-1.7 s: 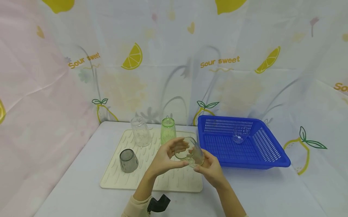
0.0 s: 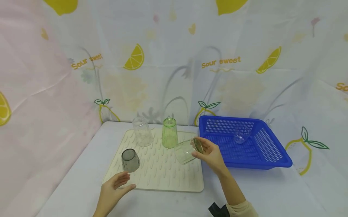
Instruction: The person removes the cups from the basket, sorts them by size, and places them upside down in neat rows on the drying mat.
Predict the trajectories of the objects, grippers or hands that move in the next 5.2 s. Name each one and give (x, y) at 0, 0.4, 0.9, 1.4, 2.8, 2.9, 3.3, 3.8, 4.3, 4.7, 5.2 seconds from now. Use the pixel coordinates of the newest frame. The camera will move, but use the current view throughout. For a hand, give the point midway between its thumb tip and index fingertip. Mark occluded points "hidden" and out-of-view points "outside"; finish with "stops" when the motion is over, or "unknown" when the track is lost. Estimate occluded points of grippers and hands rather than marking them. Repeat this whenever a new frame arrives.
short pale green glass: (188, 151) (185, 151) (182, 150) (177, 150) (166, 157) stops
left hand: (128, 179) (106, 184) stops
right hand: (190, 146) (187, 146) (183, 145) (175, 146) (161, 152) (161, 153) (163, 156) (172, 150) (202, 138) (219, 136) (230, 133)

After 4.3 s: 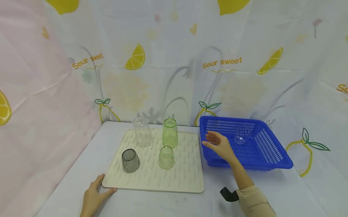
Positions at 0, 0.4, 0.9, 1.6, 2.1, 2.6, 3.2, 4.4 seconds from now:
short clear glass: (243, 135) (243, 135) (243, 135) (243, 135) (243, 135) (243, 136) (240, 135) (232, 131)
right hand: (203, 138) (220, 136) (231, 134) (243, 129) (244, 133) (242, 132) (239, 131) (232, 127)

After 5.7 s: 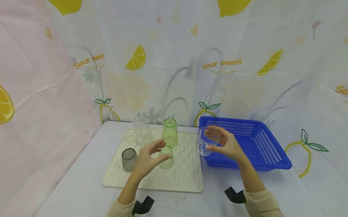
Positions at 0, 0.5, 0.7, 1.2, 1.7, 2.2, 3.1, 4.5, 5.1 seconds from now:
short clear glass: (207, 141) (196, 146) (194, 147) (193, 151) (192, 153) (191, 152) (195, 153) (189, 153) (188, 155)
left hand: (163, 148) (182, 146) (186, 147) (188, 148) (188, 149) (187, 147) (188, 161) (140, 172) (112, 180)
right hand: (205, 138) (194, 144) (192, 145) (191, 145) (190, 150) (186, 160) (197, 148) (185, 148) (185, 149)

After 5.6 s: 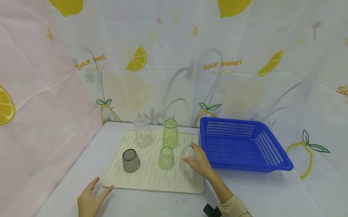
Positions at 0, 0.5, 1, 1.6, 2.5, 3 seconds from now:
left hand: (102, 183) (107, 186) stops
right hand: (185, 151) (186, 154) (188, 154) (191, 160) (190, 162) (191, 163)

